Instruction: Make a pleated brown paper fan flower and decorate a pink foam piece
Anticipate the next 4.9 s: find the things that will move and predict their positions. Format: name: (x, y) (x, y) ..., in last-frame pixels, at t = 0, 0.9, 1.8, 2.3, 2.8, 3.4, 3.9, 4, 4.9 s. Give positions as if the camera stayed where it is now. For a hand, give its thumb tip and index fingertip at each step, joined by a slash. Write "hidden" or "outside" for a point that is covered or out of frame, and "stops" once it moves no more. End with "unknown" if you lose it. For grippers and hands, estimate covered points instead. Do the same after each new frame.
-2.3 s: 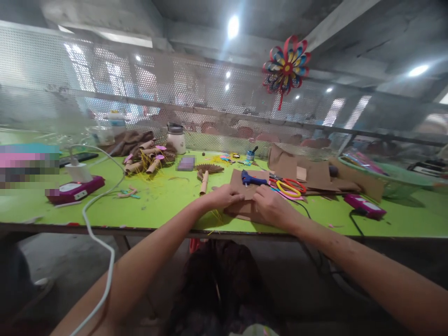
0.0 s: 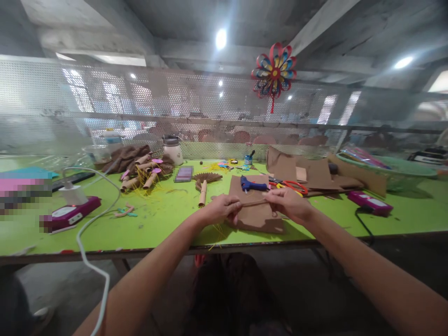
pleated brown paper strip: (253, 203) (241, 206) (242, 213) (246, 216) (245, 217) (244, 218) (248, 216) (248, 211) (241, 208)
left hand: (245, 204)/(236, 215) (238, 196)/(238, 198) (241, 214)/(241, 214) (238, 213)/(240, 216) (235, 215)/(236, 220) (235, 215)/(231, 219) (240, 211)/(237, 216) (241, 205)/(238, 212) (242, 207)/(244, 217)
right hand: (265, 196)/(268, 205) (249, 212)/(255, 217) (246, 214)/(245, 216) (253, 214)/(253, 218) (255, 216)/(256, 219) (253, 220)/(254, 220) (256, 215)/(258, 221) (256, 214)/(258, 219) (246, 209)/(246, 211)

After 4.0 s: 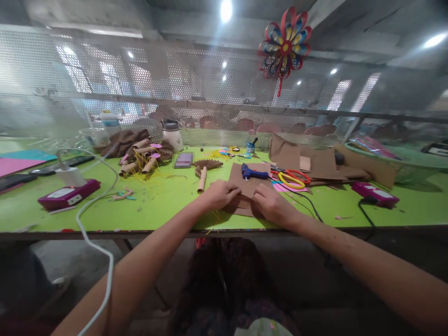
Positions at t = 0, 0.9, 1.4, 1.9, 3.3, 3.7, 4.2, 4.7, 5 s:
pleated brown paper strip: (246, 199) (239, 196) (241, 196) (241, 195) (240, 192) (241, 192) (241, 190) (243, 191) (246, 181)
left hand: (239, 192)/(236, 199) (240, 194)/(241, 204) (243, 198)/(237, 208) (241, 194)/(241, 205) (241, 190)/(237, 198) (240, 191)/(242, 197) (239, 189)/(236, 196) (246, 190)/(237, 201) (242, 180)/(238, 190)
right hand: (255, 201)/(256, 207) (244, 196)/(244, 198) (245, 196)/(245, 198) (248, 193)/(250, 198) (248, 191)/(247, 197) (246, 192)/(246, 198) (247, 190)/(249, 196) (246, 192)/(250, 197) (258, 176)/(249, 174)

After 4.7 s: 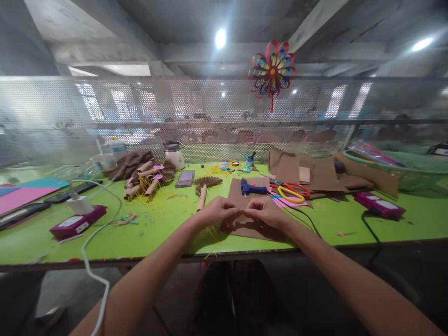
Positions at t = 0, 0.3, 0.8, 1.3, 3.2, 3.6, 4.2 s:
pleated brown paper strip: (242, 212) (244, 202) (243, 209) (242, 221) (243, 227) (242, 230) (242, 221)
left hand: (244, 211)/(237, 222) (240, 201)/(237, 210) (241, 208)/(247, 211) (236, 198)/(237, 204) (232, 229)/(237, 232) unknown
right hand: (244, 212)/(250, 217) (255, 196)/(247, 194) (246, 211)/(240, 206) (243, 216)/(247, 219) (254, 228)/(255, 230) (252, 230)/(253, 233) (247, 222)/(247, 221)

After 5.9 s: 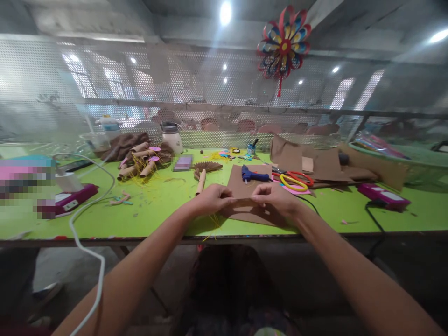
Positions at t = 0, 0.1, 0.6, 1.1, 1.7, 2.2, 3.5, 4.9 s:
pleated brown paper strip: (242, 202) (243, 200) (247, 203) (243, 203) (239, 207) (242, 209) (244, 207) (241, 213)
left hand: (237, 201)/(231, 208) (237, 202)/(232, 210) (240, 203)/(237, 210) (238, 190)/(238, 198) (238, 207)/(238, 208) (241, 208)/(237, 212) (241, 207)/(237, 209) (237, 212)/(234, 211)
right hand: (251, 200)/(256, 203) (251, 198)/(256, 200) (253, 205)/(245, 196) (246, 202)/(242, 206) (241, 208)/(242, 212) (245, 207)/(246, 211) (247, 208)/(249, 209) (254, 217)/(250, 216)

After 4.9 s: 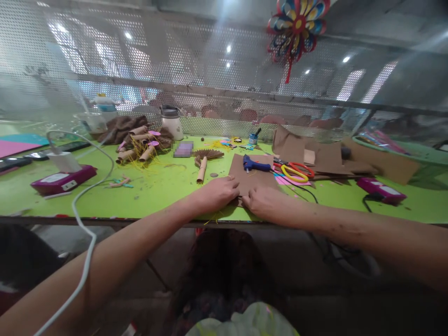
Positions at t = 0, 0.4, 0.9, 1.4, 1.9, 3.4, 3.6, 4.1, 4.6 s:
pleated brown paper strip: (241, 200) (239, 200) (246, 189) (243, 181) (247, 177) (251, 174) (251, 174) (248, 181) (247, 180)
left hand: (236, 199)/(233, 198) (236, 193)/(231, 199) (244, 189)/(231, 199) (244, 185)/(241, 190) (243, 181)/(239, 184) (244, 184)/(240, 185) (243, 184)/(239, 186) (245, 187)/(246, 189) (248, 181)/(239, 192)
right hand: (253, 204)/(249, 204) (254, 202)/(252, 201) (253, 190)/(253, 191) (245, 183)/(245, 186) (251, 181)/(248, 179) (260, 172)/(254, 173) (261, 170)/(253, 173) (249, 183)/(250, 185) (256, 173)/(257, 178)

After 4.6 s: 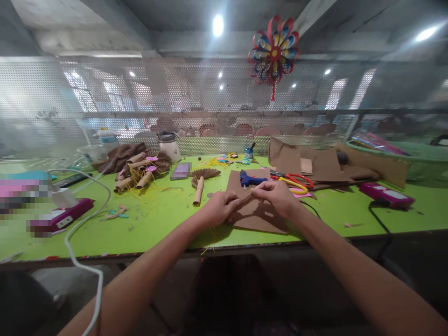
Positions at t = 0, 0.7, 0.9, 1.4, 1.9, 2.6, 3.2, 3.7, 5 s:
pleated brown paper strip: (244, 200) (244, 194) (244, 188) (234, 182) (226, 175) (209, 164) stops
scissors with yellow and red handles: (290, 183) (290, 183) (290, 183) (284, 180) (287, 178) (259, 199) (258, 198) (257, 198) (259, 201)
left hand: (244, 201)/(237, 213) (247, 202)/(242, 208) (249, 187)/(242, 194) (234, 181)/(231, 180) (225, 175)/(222, 174) (208, 165)/(207, 160) (209, 166)/(208, 161) (210, 166)/(209, 162) (213, 167)/(212, 163)
right hand: (252, 192)/(255, 196) (246, 195)/(247, 199) (260, 174)/(258, 179) (287, 185)/(284, 181) (284, 179)/(290, 176) (264, 210)/(254, 191) (267, 213)/(254, 191) (268, 214)/(256, 191) (265, 215)/(256, 196)

